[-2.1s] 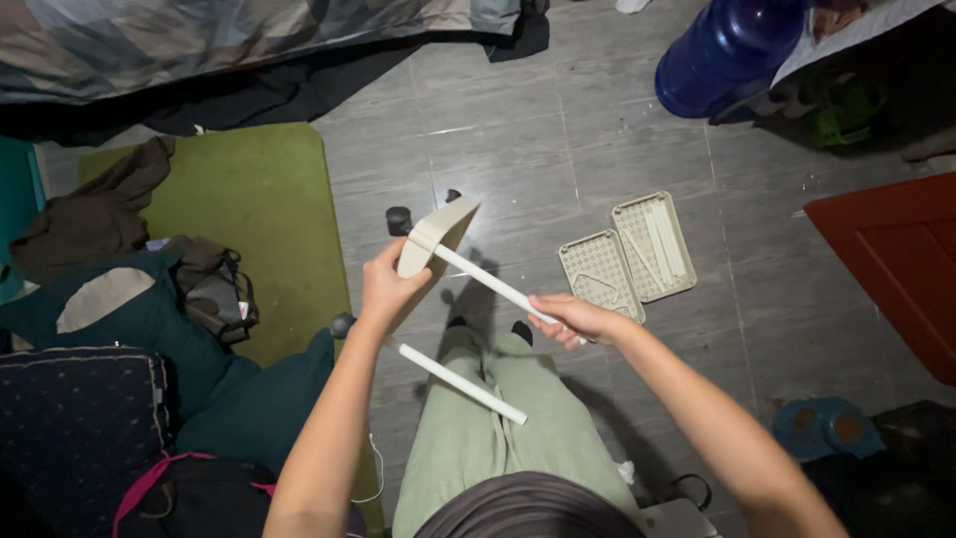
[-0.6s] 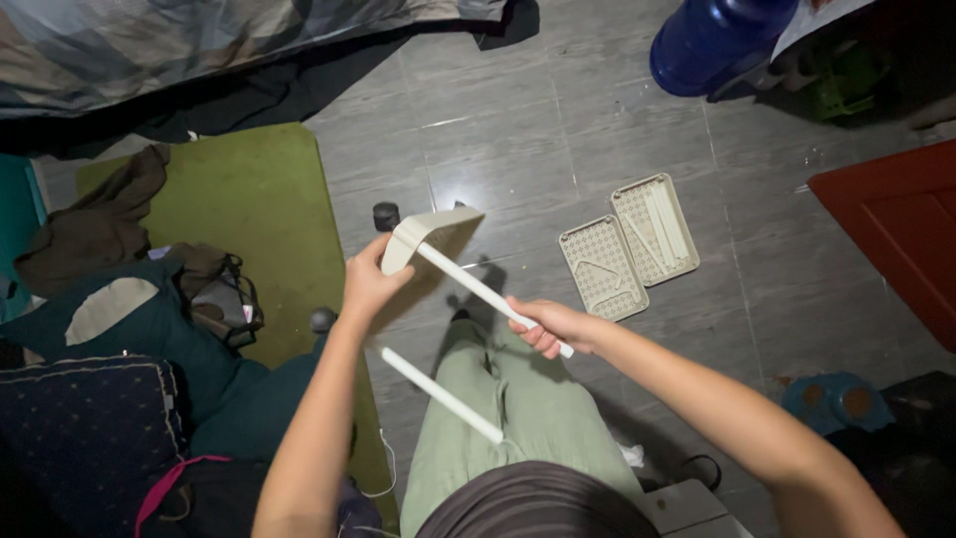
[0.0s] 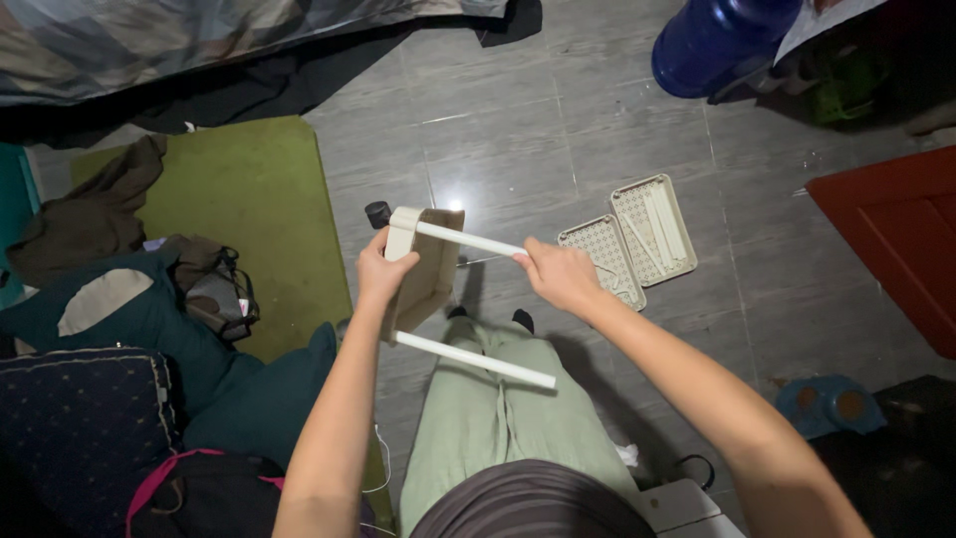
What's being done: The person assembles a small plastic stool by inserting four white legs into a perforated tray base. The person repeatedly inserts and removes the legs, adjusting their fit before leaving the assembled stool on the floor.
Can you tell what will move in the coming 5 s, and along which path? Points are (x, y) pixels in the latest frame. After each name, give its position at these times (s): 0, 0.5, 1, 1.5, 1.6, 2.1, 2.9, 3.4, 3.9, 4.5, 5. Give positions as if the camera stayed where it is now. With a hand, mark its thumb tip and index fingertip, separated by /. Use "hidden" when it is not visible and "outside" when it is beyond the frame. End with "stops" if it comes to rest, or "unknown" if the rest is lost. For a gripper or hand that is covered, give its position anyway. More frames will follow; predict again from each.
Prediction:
cream perforated tray base with wheels: (424, 272) (433, 277) (523, 212) (497, 215) (494, 208) (469, 225) (521, 182) (470, 216) (347, 271) (398, 255) (550, 203)
white plastic leg: (493, 247) (485, 284) (521, 239) (485, 229) (475, 229) (543, 230) (456, 242) (533, 223) (488, 292) (547, 303) (547, 212)
left hand: (415, 254)/(398, 226) (416, 262)/(392, 235) (437, 285)/(443, 282) (470, 309)/(478, 313) (469, 308)/(479, 309) (449, 262)/(442, 250) (485, 309)/(489, 302) (436, 271)/(443, 266) (533, 253)/(497, 239) (555, 255)/(526, 239) (494, 296)/(494, 284)
right hand: (517, 257)/(535, 260) (501, 284)/(510, 312) (522, 244)/(518, 264) (501, 252)/(515, 259) (495, 248)/(507, 253) (552, 236)/(545, 256) (459, 277)/(465, 274) (539, 246)/(533, 244) (520, 318)/(515, 328) (553, 304)/(548, 313) (557, 248)/(567, 237)

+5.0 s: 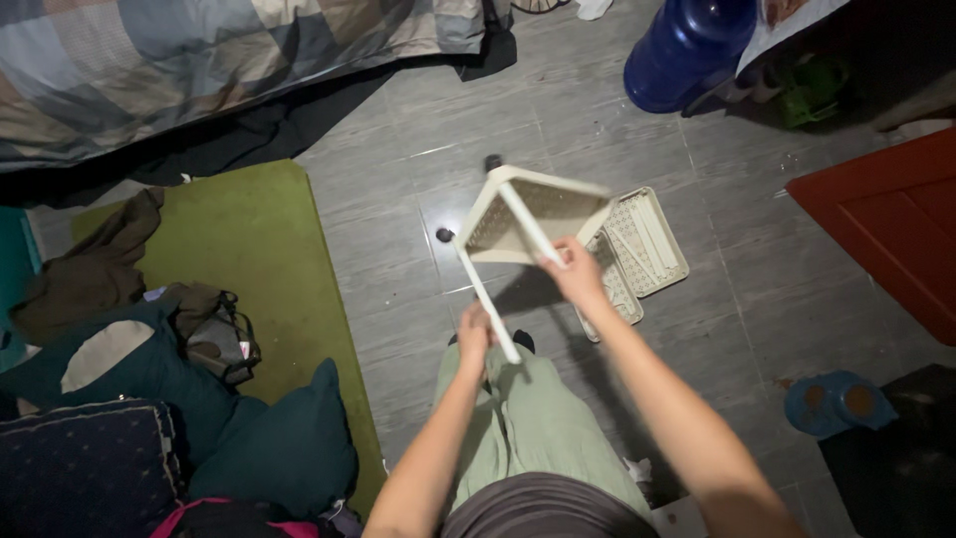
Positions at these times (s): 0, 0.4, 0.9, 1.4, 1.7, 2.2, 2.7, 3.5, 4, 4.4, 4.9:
cream perforated tray base with wheels: (535, 218) (492, 218) (429, 280) (501, 276) (501, 277) (483, 270) (461, 267) (451, 275) (467, 272) stops
white plastic leg: (532, 227) (485, 251) (479, 274) (482, 289) (482, 288) (447, 278) (414, 272) (392, 254) stops
left hand: (488, 313)/(488, 301) (489, 277)/(513, 279) (478, 275)/(487, 274) (488, 298)/(501, 300) (492, 378)/(500, 352) (479, 385)/(476, 344) (426, 340)/(427, 335) (397, 328)/(398, 324) (394, 309)/(383, 294) (427, 306)/(417, 278) (483, 286)/(476, 255)
right hand: (545, 261)/(553, 250) (512, 285)/(511, 268) (517, 287)/(507, 283) (503, 305)/(492, 308) (506, 302)/(500, 307) (460, 289)/(458, 295) (410, 281)/(410, 288) (409, 307)/(412, 311) (472, 313)/(479, 309) (503, 313)/(520, 283) (547, 324)/(595, 295)

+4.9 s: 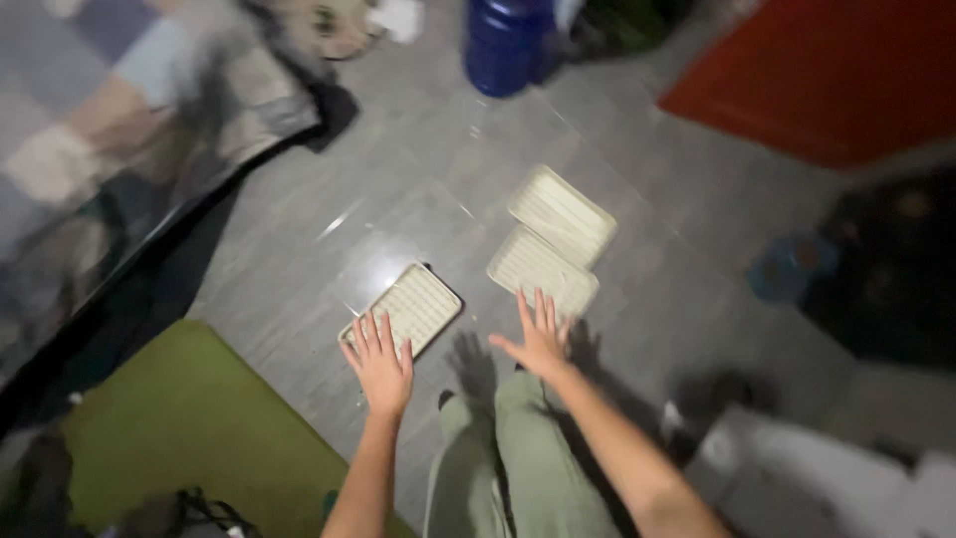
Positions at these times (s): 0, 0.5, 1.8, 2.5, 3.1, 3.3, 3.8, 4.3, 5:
white plastic leg: (556, 241) (556, 241) (556, 241) (556, 241) (556, 241) (558, 302) (562, 299) (524, 275) (451, 319)
left hand: (408, 345)/(385, 318) (519, 309)/(498, 268) (619, 277)/(603, 233) (586, 283)/(581, 252) (556, 314)/(555, 288) (551, 318)/(548, 295) (544, 315)/(546, 290) (513, 306)/(513, 278) (465, 349)/(450, 328)
right hand: (493, 346)/(523, 293) (574, 336)/(618, 292) (640, 301)/(684, 269) (615, 313)/(631, 291) (580, 329)/(586, 319) (578, 332)/(580, 323) (578, 320)/(581, 315) (555, 289)/(556, 281) (483, 311)/(479, 307)

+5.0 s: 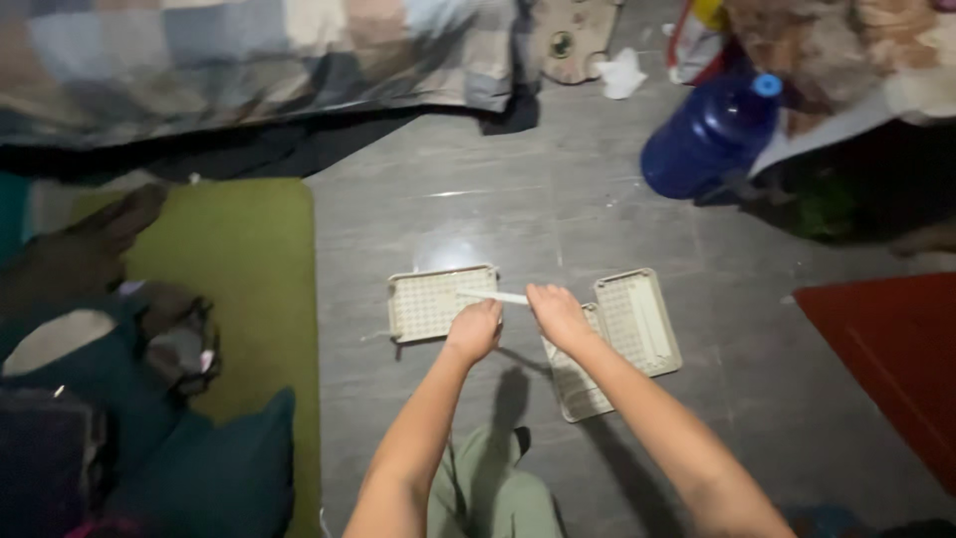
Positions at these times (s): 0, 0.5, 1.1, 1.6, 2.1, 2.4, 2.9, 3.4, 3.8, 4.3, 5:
white plastic leg: (500, 297) (448, 291) (420, 277) (444, 299) (430, 257) (424, 271) (419, 281) (418, 296) (453, 308) (462, 325) (471, 307)
left hand: (496, 331)/(495, 305) (475, 294)/(476, 281) (471, 277)/(468, 264) (468, 253)/(476, 245) (433, 214)/(429, 203) (403, 227)/(383, 209) (428, 258)/(410, 244) (486, 353)/(490, 334) (488, 412)/(502, 391) (487, 432)/(500, 416) (455, 456)/(456, 433)
right hand: (535, 305)/(534, 299) (471, 291)/(489, 277) (471, 266)/(471, 253) (498, 254)/(493, 239) (501, 293)/(493, 288) (527, 291)/(505, 284) (534, 303)/(530, 293) (502, 334)/(489, 338) (518, 372)/(512, 362) (526, 381)/(537, 386) (526, 370)/(533, 371)

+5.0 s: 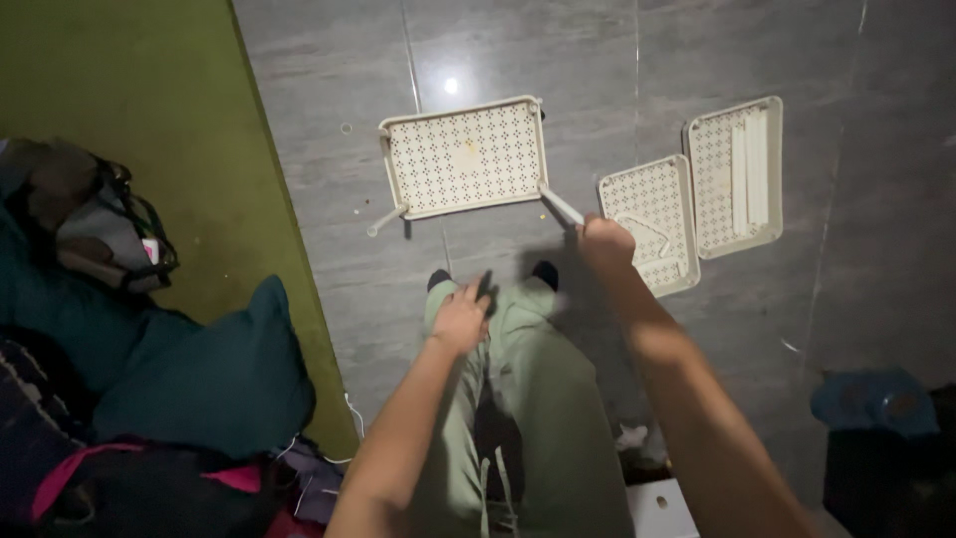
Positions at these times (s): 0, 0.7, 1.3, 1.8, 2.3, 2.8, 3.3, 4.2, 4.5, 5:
cream perforated tray base with wheels: (465, 157) (465, 157) (465, 157) (466, 157) (464, 160) (467, 162) (474, 189) (506, 243) (500, 357) (519, 356)
white plastic leg: (364, 130) (364, 130) (364, 130) (364, 130) (364, 130) (364, 130) (417, 75) (668, 100) (622, 280) (649, 236)
white plastic leg: (569, 212) (572, 209) (565, 210) (560, 212) (557, 214) (568, 208) (567, 246) (546, 249) (571, 237) (573, 237)
left hand: (486, 327)/(486, 300) (468, 317)/(464, 292) (410, 252)/(398, 232) (393, 253)/(395, 242) (393, 257)/(397, 246) (397, 250)/(392, 232) (443, 272)/(407, 254) (413, 204)/(414, 209) (441, 184)/(442, 198) (434, 177)/(438, 192)
right hand: (579, 226)/(589, 228) (583, 224)/(591, 226) (575, 221)/(578, 224) (568, 227)/(569, 227) (566, 228)/(566, 228) (576, 216)/(579, 218) (579, 246)/(582, 243) (629, 266)/(612, 266) (658, 260)/(648, 257) (624, 261)/(623, 253)

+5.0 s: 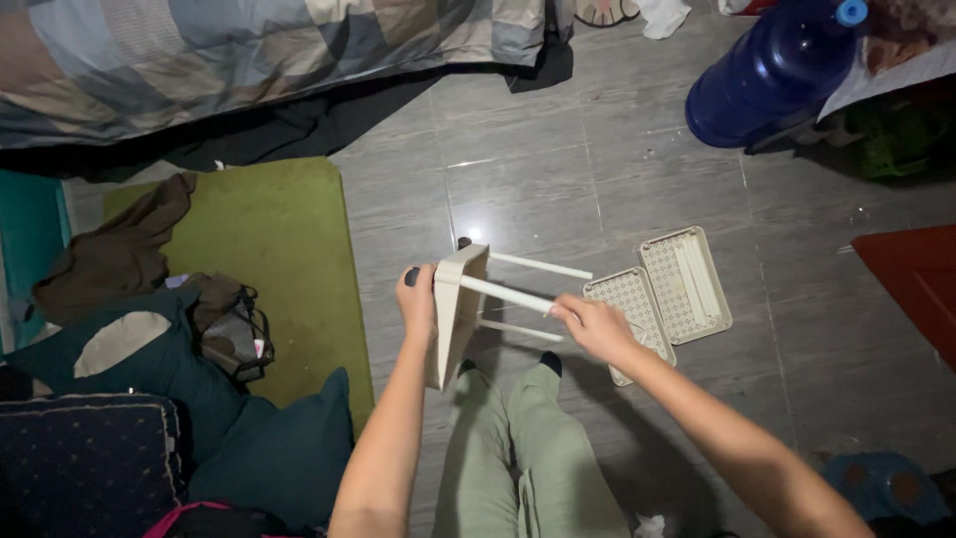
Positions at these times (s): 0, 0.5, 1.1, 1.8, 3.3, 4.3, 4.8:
cream perforated tray base with wheels: (457, 311) (464, 277) (480, 271) (492, 267) (476, 285) (460, 286) (460, 298)
white plastic leg: (539, 266) (537, 226) (576, 230) (596, 227) (562, 230) (565, 239) (540, 232)
white plastic leg: (520, 299) (546, 289) (545, 318) (565, 337) (576, 281) (536, 348) (556, 285)
left hand: (429, 267)/(432, 278) (440, 254)/(441, 265) (455, 262)/(453, 271) (463, 266)/(461, 275) (453, 246)/(450, 258) (432, 279)/(427, 287) (435, 262)/(434, 272)
right hand: (554, 311)/(557, 310) (554, 300)/(566, 290) (546, 306)/(547, 332) (534, 315)/(536, 339) (512, 272)/(515, 263) (507, 309)/(516, 340) (505, 287)/(524, 283)

